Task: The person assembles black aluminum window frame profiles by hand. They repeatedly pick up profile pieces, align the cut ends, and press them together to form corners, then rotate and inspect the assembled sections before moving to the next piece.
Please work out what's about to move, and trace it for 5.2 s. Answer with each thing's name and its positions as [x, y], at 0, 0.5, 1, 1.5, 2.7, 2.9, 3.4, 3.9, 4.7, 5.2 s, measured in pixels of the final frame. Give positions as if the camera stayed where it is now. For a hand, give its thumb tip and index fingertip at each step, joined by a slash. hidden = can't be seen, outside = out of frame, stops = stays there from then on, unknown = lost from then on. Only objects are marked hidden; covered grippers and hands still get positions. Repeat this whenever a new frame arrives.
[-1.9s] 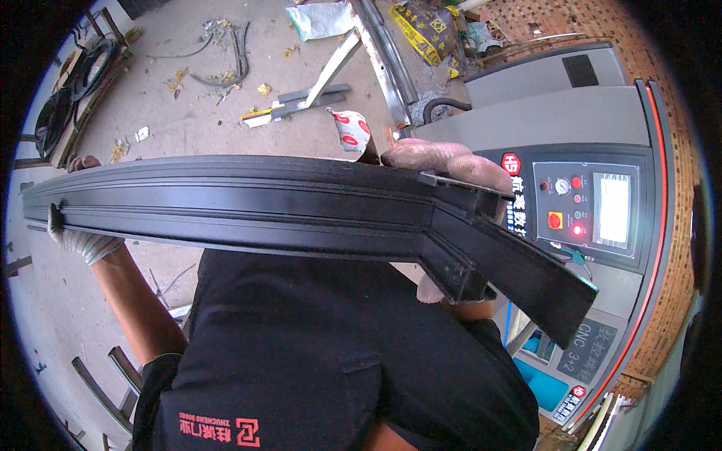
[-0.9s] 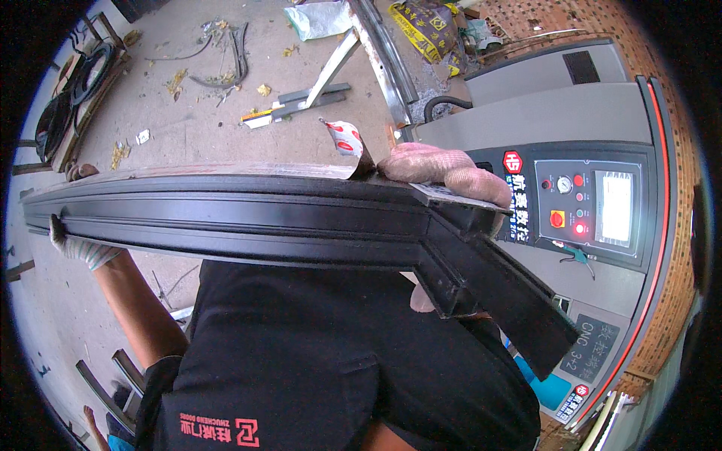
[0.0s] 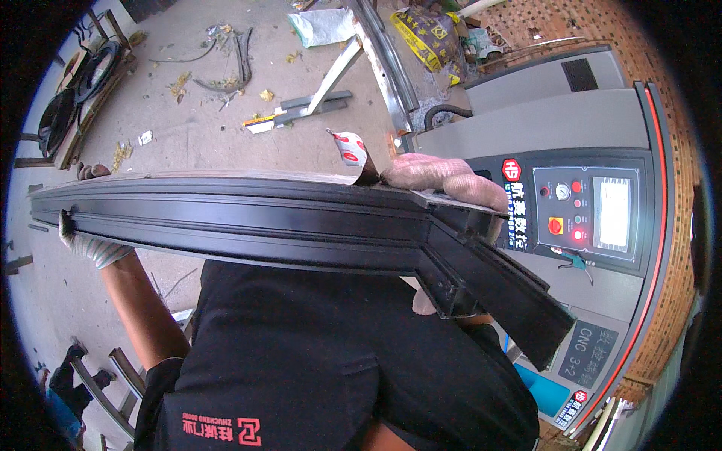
long black aluminum profile: [235, 219] [236, 215] [236, 194] [233, 202] [243, 142] [248, 141] [248, 144] [268, 147] [302, 154] [262, 142]
short black aluminum profile: [479, 268] [482, 260] [478, 208] [474, 228] [418, 100] [422, 102] [432, 111] [452, 130] [441, 189] [388, 193]
left hand: [64, 214]/[84, 169] [68, 210]/[91, 166] [75, 201]/[88, 174] [71, 202]/[86, 174] [128, 196]/[155, 182] [132, 200]/[164, 191] [133, 200]/[165, 191] [157, 190]/[186, 182] [235, 151]/[258, 149] [324, 129]/[341, 130]
right hand: [431, 236]/[447, 178] [435, 231]/[455, 166] [420, 279]/[453, 159] [412, 269]/[456, 146] [407, 72]/[387, 69] [409, 66]/[384, 71] [429, 78]/[400, 69] [458, 103]/[432, 87] [426, 134]/[385, 114] [418, 251]/[371, 131]

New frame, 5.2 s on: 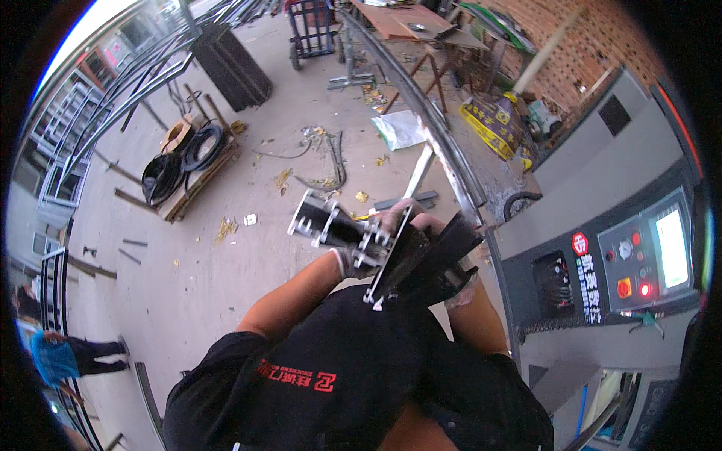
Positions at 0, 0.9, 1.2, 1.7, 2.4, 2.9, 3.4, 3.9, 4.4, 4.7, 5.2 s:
long black aluminum profile: [350, 235] [391, 155] [381, 160] [377, 165] [396, 171] [404, 176] [416, 178] [381, 190] [340, 157] [350, 147] [350, 172]
short black aluminum profile: [423, 265] [423, 235] [418, 245] [404, 243] [440, 248] [455, 250] [469, 249] [459, 233] [464, 222] [502, 272] [459, 241]
left hand: [395, 228]/[410, 228] [406, 220]/[424, 214] [401, 234]/[419, 220] [394, 240]/[410, 223] [346, 205]/[370, 200] [340, 205]/[365, 206] [341, 207]/[362, 210] [324, 258]/[382, 217] [321, 237]/[372, 202] [326, 221]/[380, 200] [327, 240]/[371, 200]
right hand: [450, 308]/[408, 226] [386, 289]/[424, 186] [368, 304]/[419, 198] [380, 298]/[402, 199] [465, 265]/[430, 201] [492, 260]/[451, 202] [525, 263]/[486, 209] [512, 229]/[461, 184] [519, 247]/[459, 165] [516, 308]/[470, 203] [463, 300]/[438, 172]

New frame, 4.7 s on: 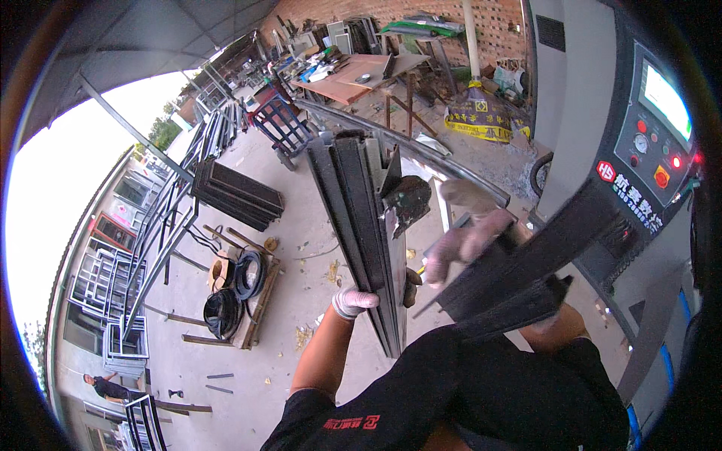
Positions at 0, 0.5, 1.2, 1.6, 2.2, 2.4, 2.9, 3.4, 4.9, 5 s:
long black aluminum profile: [363, 237] [376, 254] [400, 263] [469, 288] [515, 324] [518, 337] [511, 356] [497, 351] [498, 357] [498, 357]
short black aluminum profile: [513, 282] [475, 272] [537, 277] [582, 270] [599, 280] [593, 289] [594, 301] [603, 320] [605, 339] [605, 339]
left hand: [373, 306]/[411, 264] [383, 317]/[406, 265] [421, 326]/[437, 296] [459, 342]/[451, 307] [463, 361]/[467, 310] [457, 372]/[466, 316] [439, 383]/[465, 324] [435, 351]/[449, 307] [430, 341]/[446, 299] [431, 340]/[446, 299]
right hand: [542, 302]/[460, 246] [500, 317]/[433, 227] [566, 256]/[511, 250] [600, 251]/[568, 250] [604, 283]/[591, 242] [595, 291]/[583, 255] [587, 345]/[584, 276] [576, 366]/[582, 294] [568, 360]/[589, 313] [568, 361]/[588, 314]

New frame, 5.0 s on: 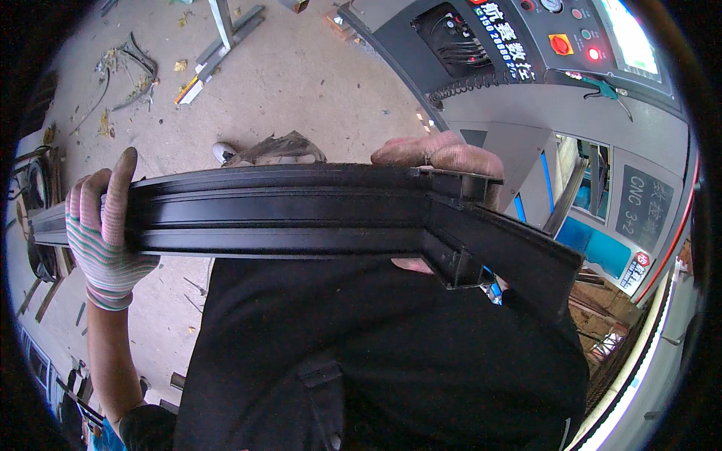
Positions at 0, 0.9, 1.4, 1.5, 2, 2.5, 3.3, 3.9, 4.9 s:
long black aluminum profile: [254, 212] [263, 216] [257, 224] [255, 225] [248, 225] [251, 218] [230, 176] [273, 85] outside
short black aluminum profile: [479, 235] [486, 252] [478, 261] [477, 263] [466, 251] [473, 244] [444, 203] [476, 125] [554, 88]
left hand: [139, 216]/[124, 146] [163, 210]/[135, 141] [164, 219]/[129, 152] [162, 221]/[127, 154] [151, 226]/[129, 164] [151, 225]/[138, 155] [164, 195]/[172, 113] [228, 132]/[242, 57] [329, 20]/[329, 0]
right hand: [388, 246]/[441, 167] [407, 251]/[461, 178] [404, 269]/[449, 189] [403, 271]/[446, 189] [384, 261]/[432, 177] [389, 258]/[445, 176] [406, 245]/[448, 155] [459, 159]/[478, 104] [558, 100]/[547, 88]

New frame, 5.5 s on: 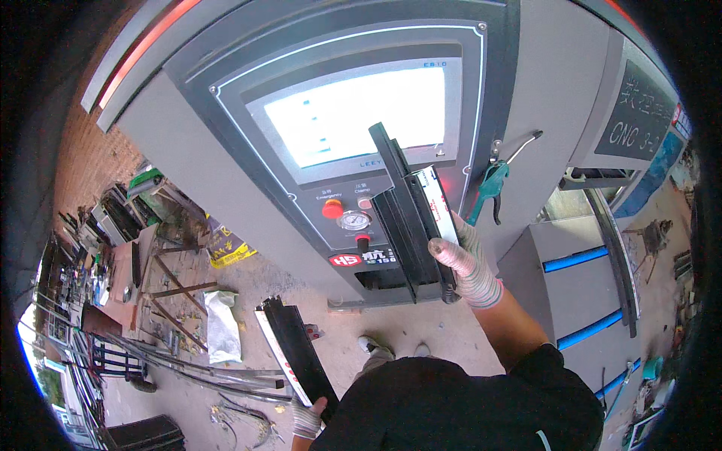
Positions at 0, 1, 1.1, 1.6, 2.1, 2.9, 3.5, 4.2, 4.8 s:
long black aluminum profile: [299, 361] [319, 345] [316, 344] [319, 345] stops
short black aluminum profile: [414, 225] [419, 215] [418, 214] [412, 228] [381, 230] [375, 236] [374, 228] [386, 213] [365, 234]
left hand: [324, 399]/[309, 384] [338, 384]/[323, 369] [338, 384]/[323, 371] [338, 383]/[327, 370] [343, 379]/[332, 361] stops
right hand: [433, 243]/[419, 207] [434, 234]/[430, 197] [430, 231]/[430, 194] [424, 248]/[421, 212] [391, 254]/[387, 217] [383, 259]/[379, 228] [380, 249]/[378, 218] [394, 234]/[397, 195] [374, 255]/[370, 223]

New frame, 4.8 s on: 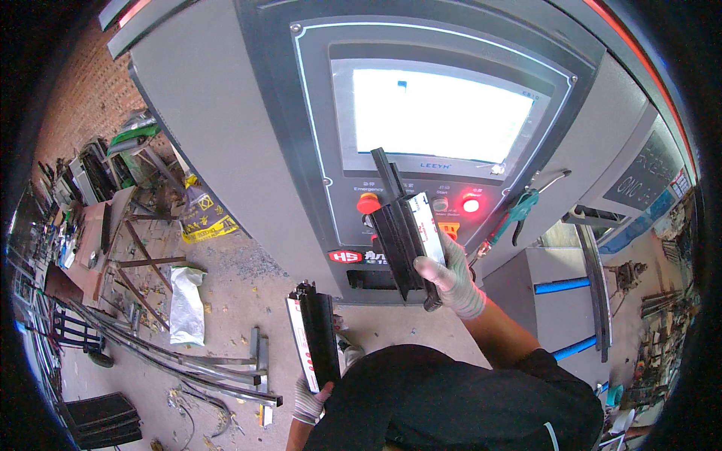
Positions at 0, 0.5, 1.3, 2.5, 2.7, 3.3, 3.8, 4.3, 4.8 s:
short black aluminum profile: [406, 237] [407, 225] [426, 242] [441, 237] [428, 238] [410, 226] [405, 230] [409, 221] [412, 232]
right hand: [417, 261]/[408, 225] [418, 251]/[411, 212] [437, 270]/[428, 232] [449, 266]/[446, 225] [439, 268]/[431, 226] [418, 254]/[414, 213] [411, 257]/[409, 216] [418, 250]/[412, 208] [423, 260]/[415, 219]

